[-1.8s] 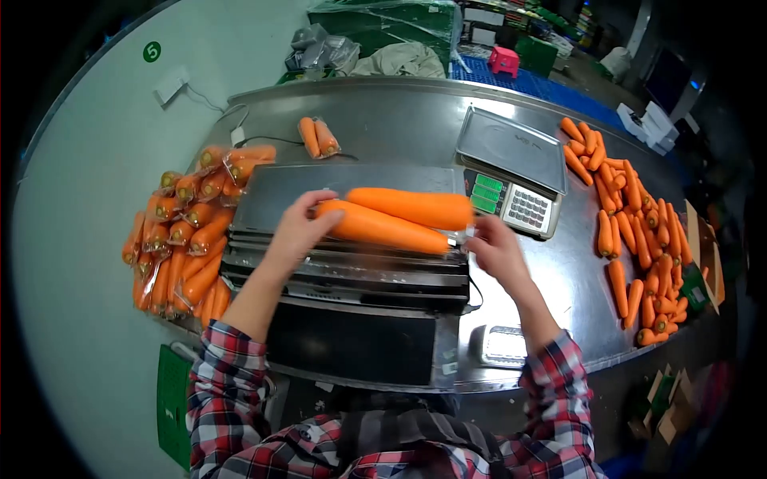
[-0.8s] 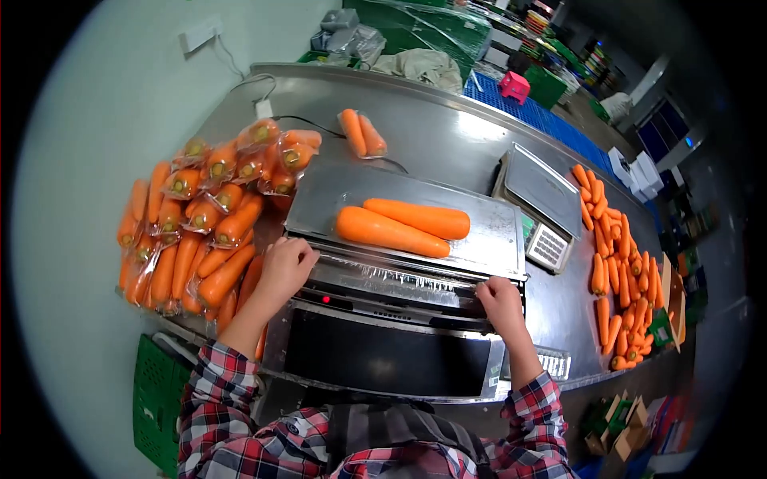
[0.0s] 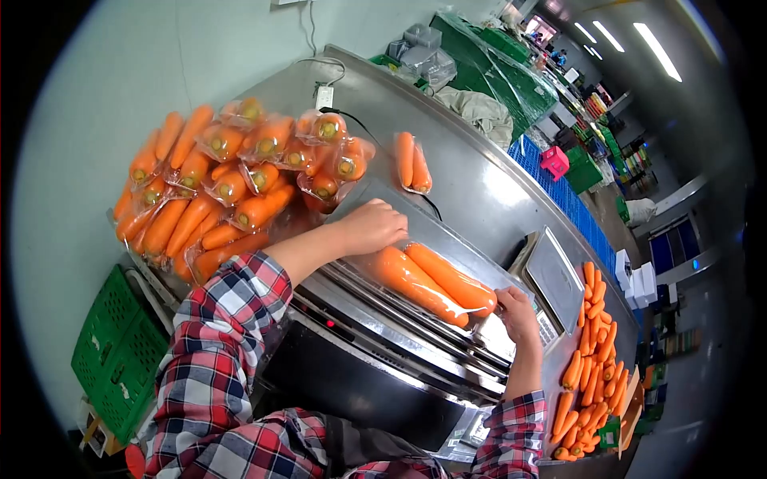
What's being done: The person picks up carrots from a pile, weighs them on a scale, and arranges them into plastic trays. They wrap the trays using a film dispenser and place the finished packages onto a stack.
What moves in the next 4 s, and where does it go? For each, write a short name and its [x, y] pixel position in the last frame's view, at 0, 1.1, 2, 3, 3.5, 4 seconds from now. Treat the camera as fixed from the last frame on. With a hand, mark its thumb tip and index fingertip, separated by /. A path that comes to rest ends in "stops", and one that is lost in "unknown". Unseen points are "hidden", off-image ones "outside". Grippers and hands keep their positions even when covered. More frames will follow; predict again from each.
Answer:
clear tray with two carrots: [431, 284] [434, 285] [345, 405] [348, 439] [320, 381] [258, 122]
sheet of cling film: [434, 269] [432, 286] [342, 401] [347, 425] [320, 373] [257, 121]
left hand: [406, 236]/[396, 230] [385, 236]/[372, 242] [278, 387]/[275, 400] [363, 412]/[398, 418] [246, 317]/[276, 330] [275, 97]/[285, 102]
right hand: [498, 289]/[494, 293] [493, 312]/[484, 312] [423, 404]/[434, 394] [432, 404]/[400, 397] [414, 396]/[396, 376] [457, 440]/[452, 432]

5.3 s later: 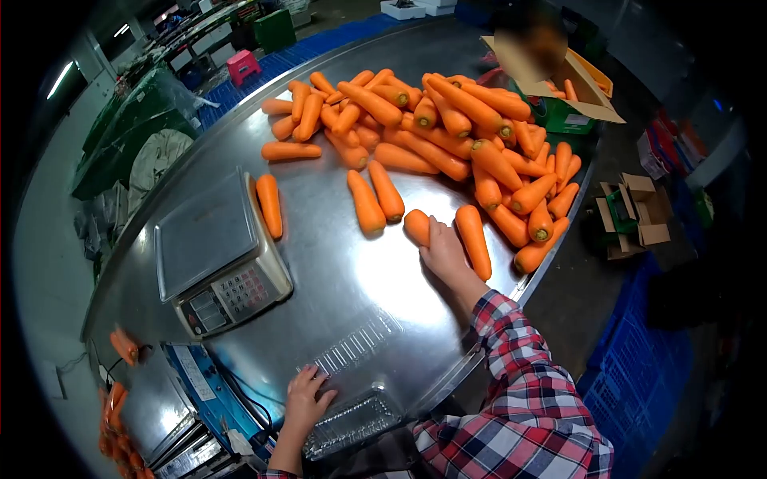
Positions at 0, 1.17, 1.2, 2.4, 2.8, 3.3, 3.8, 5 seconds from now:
long tapered carrot: [425, 236] [314, 375] [314, 376] [338, 364] [336, 364] [334, 364] [326, 368] [207, 258]
orange carrot: [386, 190] [386, 190] [386, 190] [386, 190] [382, 185] [357, 332] [352, 343] [222, 229]
clear plastic tray: [350, 350] [326, 350] [326, 350] [326, 350] [326, 350] [326, 350] [316, 365] [204, 253]
left hand: [328, 390]/[323, 374] [306, 381]/[311, 380] [307, 382]/[311, 381] [327, 383]/[301, 356] [327, 385]/[303, 361] [324, 385]/[299, 359] [317, 385]/[292, 361] [169, 261]/[176, 272]
right hand: [423, 247]/[431, 219] [325, 378]/[316, 369] [325, 379]/[316, 369] [419, 420]/[424, 421] [379, 200]/[398, 196] [383, 334]/[373, 314] [392, 329]/[390, 326] [257, 214]/[266, 213]

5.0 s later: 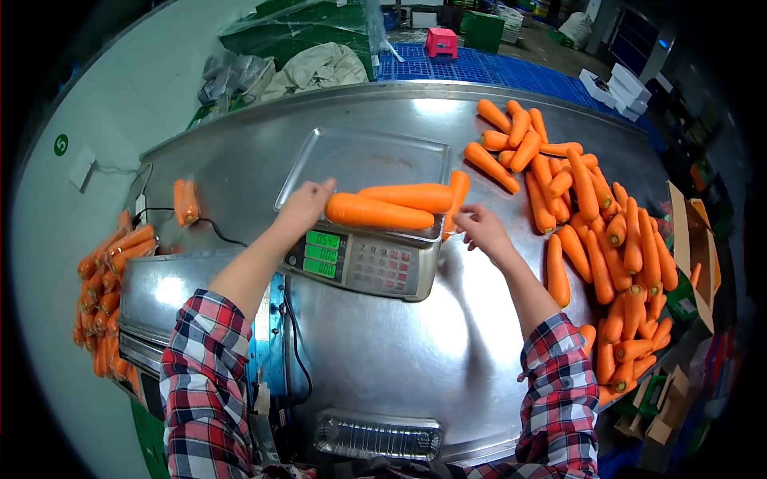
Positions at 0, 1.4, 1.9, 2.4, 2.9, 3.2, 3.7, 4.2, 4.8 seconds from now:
long tapered carrot: [378, 213] [134, 321] [134, 320] [134, 320] [174, 310] [172, 310] [175, 404] [185, 441] [161, 452]
orange carrot: [409, 196] [144, 306] [145, 305] [145, 305] [145, 305] [142, 307] [156, 396] [175, 424] [145, 453]
clear plastic tray: [389, 212] [138, 316] [137, 315] [137, 315] [138, 315] [135, 316] [151, 401] [175, 431] [141, 447]
sheet of cling film: hidden [158, 352] [157, 351] [125, 341] [165, 308] [162, 307] [168, 398] [170, 425] [159, 449]
left hand: [329, 181]/[319, 192] [127, 312]/[128, 299] [123, 345]/[120, 345] [89, 316]/[90, 327] [134, 285]/[139, 284] [128, 292]/[134, 302] [136, 372]/[139, 380] [143, 431]/[156, 429] [135, 430]/[147, 429]
right hand: [459, 214]/[460, 216] [167, 323]/[155, 297] [194, 374]/[201, 382] [148, 348]/[156, 364] [174, 294]/[185, 292] [176, 306]/[188, 317] [181, 410]/[190, 414] [180, 404]/[180, 401] [144, 429]/[150, 426]

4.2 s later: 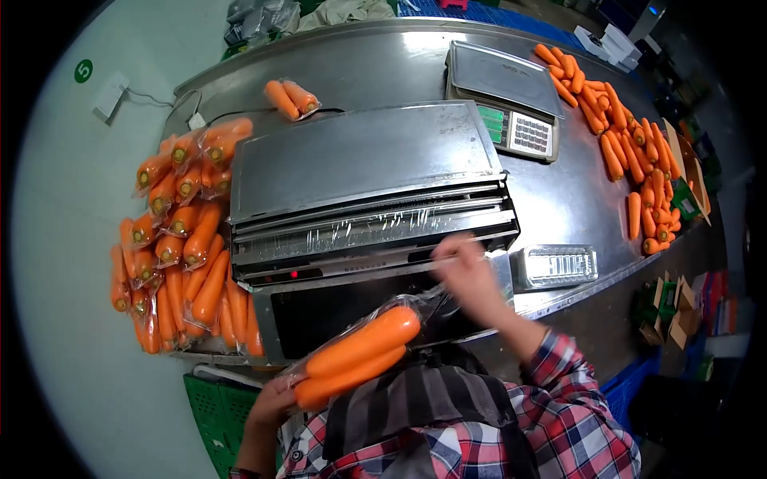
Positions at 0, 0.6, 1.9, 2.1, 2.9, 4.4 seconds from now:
long tapered carrot: [350, 380] [358, 402] [134, 258] [175, 237] hidden hidden
orange carrot: [366, 342] [408, 385] hidden hidden hidden hidden
clear plastic tray: [357, 359] [385, 388] [136, 258] [182, 238] hidden hidden
clear plastic tray: hidden hidden hidden [547, 265] [548, 225] [553, 246]
sheet of cling film: [366, 345] [393, 379] [136, 258] [180, 238] hidden hidden
left hand: [300, 390]/[313, 378] [376, 353]/[400, 334] [131, 235]/[145, 225] [163, 238]/[180, 226] [600, 244]/[597, 229] [613, 220]/[602, 211]
right hand: [435, 268]/[435, 262] [373, 350]/[350, 355] [554, 288]/[554, 275] [568, 293]/[565, 283] [619, 246]/[622, 241] [626, 230]/[618, 226]

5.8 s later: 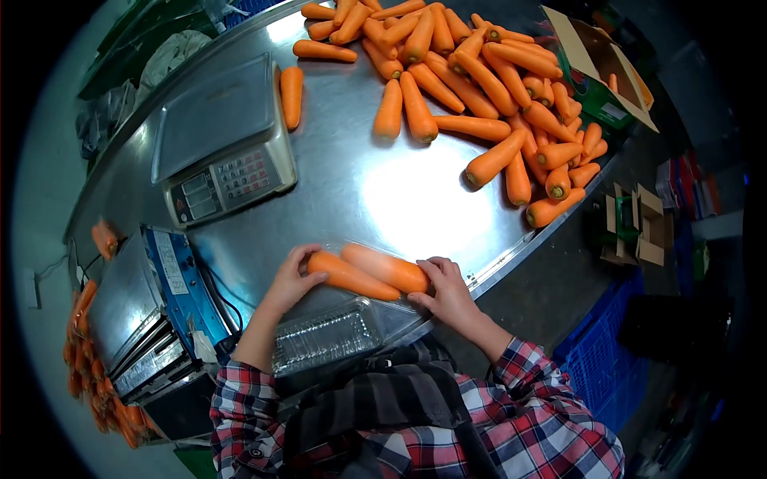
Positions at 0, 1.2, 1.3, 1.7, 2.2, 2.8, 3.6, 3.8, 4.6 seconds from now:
long tapered carrot: [352, 277] [341, 278] [341, 277] [338, 276] [237, 300] [117, 340] [98, 363] [98, 363] [105, 373]
thick orange carrot: [386, 268] [374, 268] [374, 267] [370, 261] [278, 265] [111, 319] [92, 349] [92, 349] [98, 356]
clear plastic tray: [367, 275] [367, 275] [367, 275] [354, 270] [278, 266] [120, 324] [97, 357] [97, 357] [103, 365]
sheet of cling film: hidden hidden hidden hidden hidden [139, 370] [97, 375] [90, 326] [114, 350]
left hand: [327, 275]/[322, 250] [315, 279]/[307, 254] [316, 279]/[307, 254] [309, 271]/[302, 252] [193, 313]/[188, 285] [101, 357]/[99, 347] [75, 379]/[82, 388] [66, 333]/[70, 333] [96, 359]/[101, 365]
right hand: [415, 294]/[426, 261] [412, 294]/[408, 263] [411, 293]/[407, 262] [411, 291]/[414, 274] [339, 284]/[345, 285] [124, 323]/[131, 318] [94, 343]/[103, 355] [82, 285]/[85, 284] [116, 331]/[122, 339]

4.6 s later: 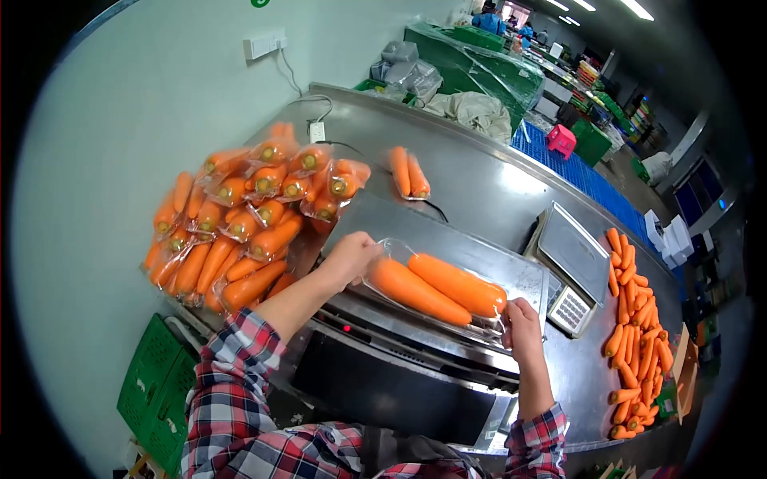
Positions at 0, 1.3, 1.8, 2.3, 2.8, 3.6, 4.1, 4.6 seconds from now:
long tapered carrot: [417, 292] [363, 451] [363, 427] [320, 118] [331, 147] hidden hidden hidden
thick orange carrot: [458, 284] [430, 462] [408, 416] [343, 110] [362, 176] hidden hidden hidden
clear plastic tray: [436, 290] [402, 452] [386, 421] [330, 115] [345, 163] hidden hidden hidden
clear plastic tray: hidden hidden hidden hidden [533, 421] [585, 403] [576, 406] [602, 403]
sheet of cling film: [436, 290] [398, 445] [385, 416] [328, 115] [344, 162] hidden hidden hidden
left hand: [380, 249]/[374, 259] [422, 411]/[425, 407] [340, 369]/[360, 387] [295, 119]/[311, 121] [313, 142]/[309, 135] [565, 407]/[571, 400] [566, 406]/[567, 400] [600, 396]/[601, 389]
right hand: [508, 305]/[503, 316] [410, 453]/[384, 437] [461, 398]/[435, 403] [500, 399]/[482, 393] [530, 441]/[533, 435] [590, 414]/[592, 412] [631, 385]/[635, 376] [638, 389]/[650, 380]

